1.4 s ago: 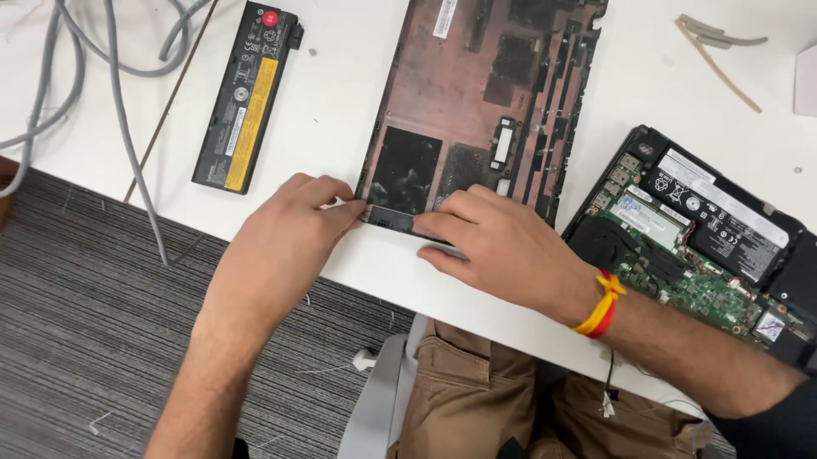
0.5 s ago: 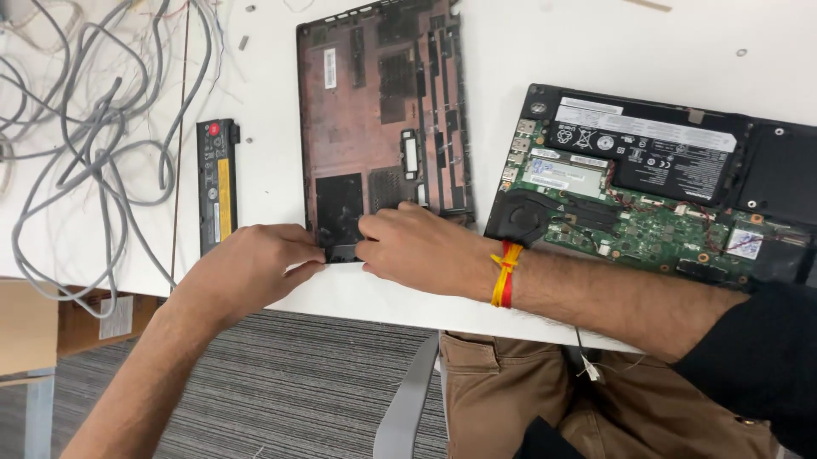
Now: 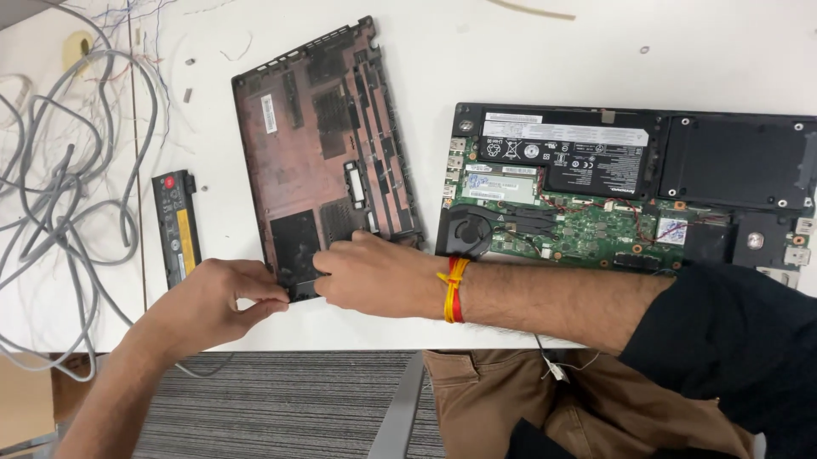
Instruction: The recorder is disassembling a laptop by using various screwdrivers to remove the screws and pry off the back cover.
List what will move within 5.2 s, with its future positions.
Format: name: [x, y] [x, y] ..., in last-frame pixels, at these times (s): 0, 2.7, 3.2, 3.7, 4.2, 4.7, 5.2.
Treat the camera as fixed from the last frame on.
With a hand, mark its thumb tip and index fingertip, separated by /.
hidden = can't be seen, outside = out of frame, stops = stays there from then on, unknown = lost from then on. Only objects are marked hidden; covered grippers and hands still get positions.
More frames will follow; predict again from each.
black laptop back cover with copper-colored inside: [327, 159] [344, 174] [368, 156] [361, 154] [348, 150] [169, 447] outside
right hand: [338, 296]/[352, 294] [350, 288]/[346, 277] [361, 276]/[364, 266] outside outside outside outside

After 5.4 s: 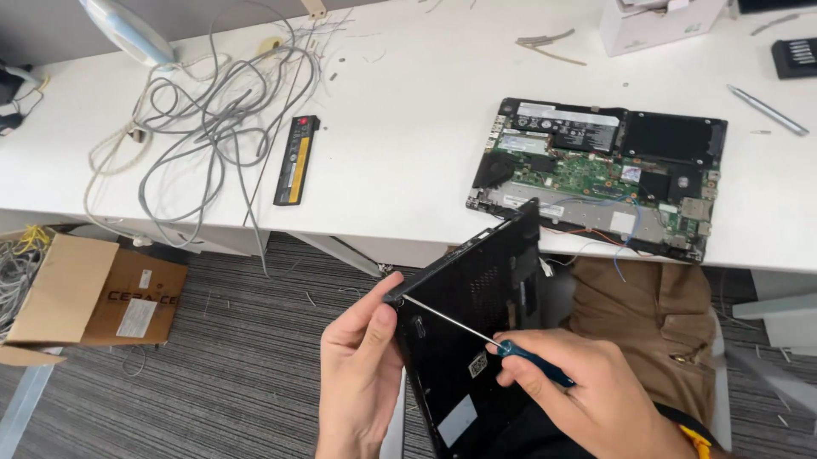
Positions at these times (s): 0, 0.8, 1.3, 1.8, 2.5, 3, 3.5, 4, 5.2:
black laptop back cover with copper-colored inside: [475, 334] [520, 369] [528, 369] [535, 370] [539, 382] [556, 396] [671, 428] [620, 414] [609, 404]
blue-handled screwdriver: [498, 344] [608, 448] outside outside outside outside outside outside outside
left hand: [390, 309]/[399, 280] [461, 421]/[452, 367] [474, 417]/[460, 381] [472, 404]/[464, 378] [470, 418]/[465, 388] [452, 455]/[468, 416] [609, 405]/outside [604, 358]/[593, 417] [572, 332]/[572, 399]
right hand: [515, 365]/[503, 341] outside/[613, 437] outside outside outside outside outside outside outside

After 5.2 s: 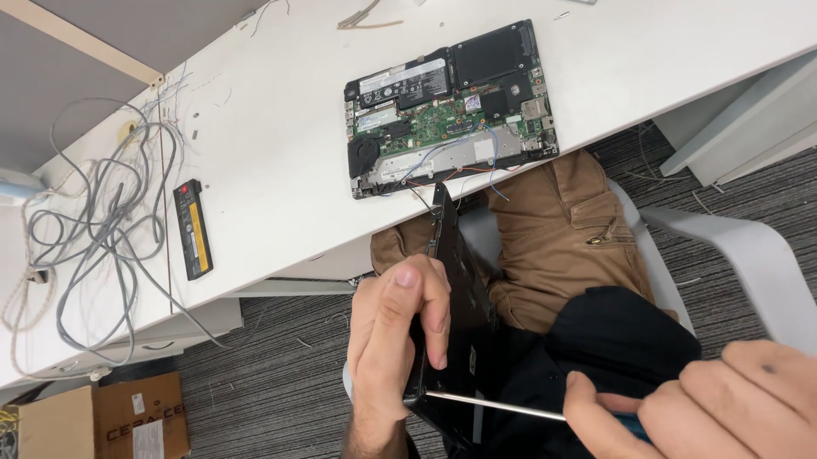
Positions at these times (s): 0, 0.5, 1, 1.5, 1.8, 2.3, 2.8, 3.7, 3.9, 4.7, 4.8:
black laptop back cover with copper-colored inside: [460, 319] [483, 325] [480, 316] [472, 315] [473, 317] [466, 312] [467, 314] [459, 313] [460, 307] [458, 321] [459, 319]
blue-handled screwdriver: [572, 418] [620, 429] [578, 407] [549, 420] [563, 414] [548, 436] [515, 448] [506, 449] [520, 418] [498, 425] [513, 419]
left hand: [399, 266]/[435, 326] [438, 277]/[466, 337] [407, 270]/[438, 330] [382, 264]/[421, 318] [378, 268]/[418, 320] [351, 273]/[389, 328] [356, 276]/[392, 330] [339, 270]/[377, 323] [348, 271]/[384, 328] [331, 424]/[384, 389] [327, 443]/[378, 410]
right hand: [609, 403]/[586, 390] [621, 420]/[630, 360] [604, 435]/[620, 441] [583, 425]/[578, 396] [583, 392]/[624, 380] [569, 455]/[586, 434] [561, 445]/[524, 412] [536, 426]/[515, 390] [538, 419]/[508, 373] [555, 447]/[524, 406] [564, 444]/[526, 396]

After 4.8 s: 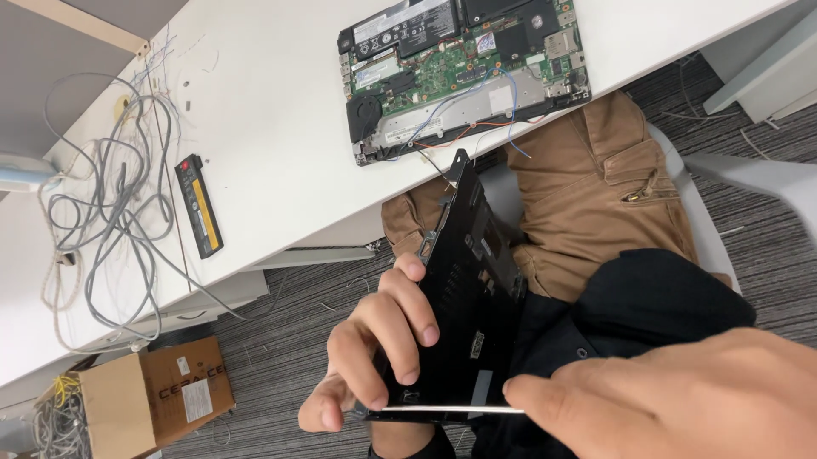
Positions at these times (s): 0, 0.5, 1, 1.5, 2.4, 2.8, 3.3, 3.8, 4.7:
black laptop back cover with copper-colored inside: [462, 300] [459, 302] [440, 321] [429, 327] [424, 333] [421, 332] [413, 326] [1, 243] [318, 53]
blue-handled screwdriver: [517, 409] [547, 398] [440, 288] [411, 281] [419, 284] [414, 290] [400, 311] [613, 180] [727, 120]
left hand: [319, 428]/[374, 395] [368, 421]/[363, 385] [381, 395]/[367, 357] [336, 388]/[347, 354] [350, 390]/[368, 369] [332, 390]/[356, 371] [453, 386]/[402, 332] [175, 391]/[10, 295] [355, 74]/[328, 37]
right hand: [572, 439]/[533, 387] [579, 427]/[550, 390] [447, 337]/[471, 271] [406, 348]/[380, 282] [410, 351]/[380, 283] [409, 354]/[408, 297] [389, 358]/[411, 314] [556, 219]/[603, 194] [695, 145]/[719, 121]

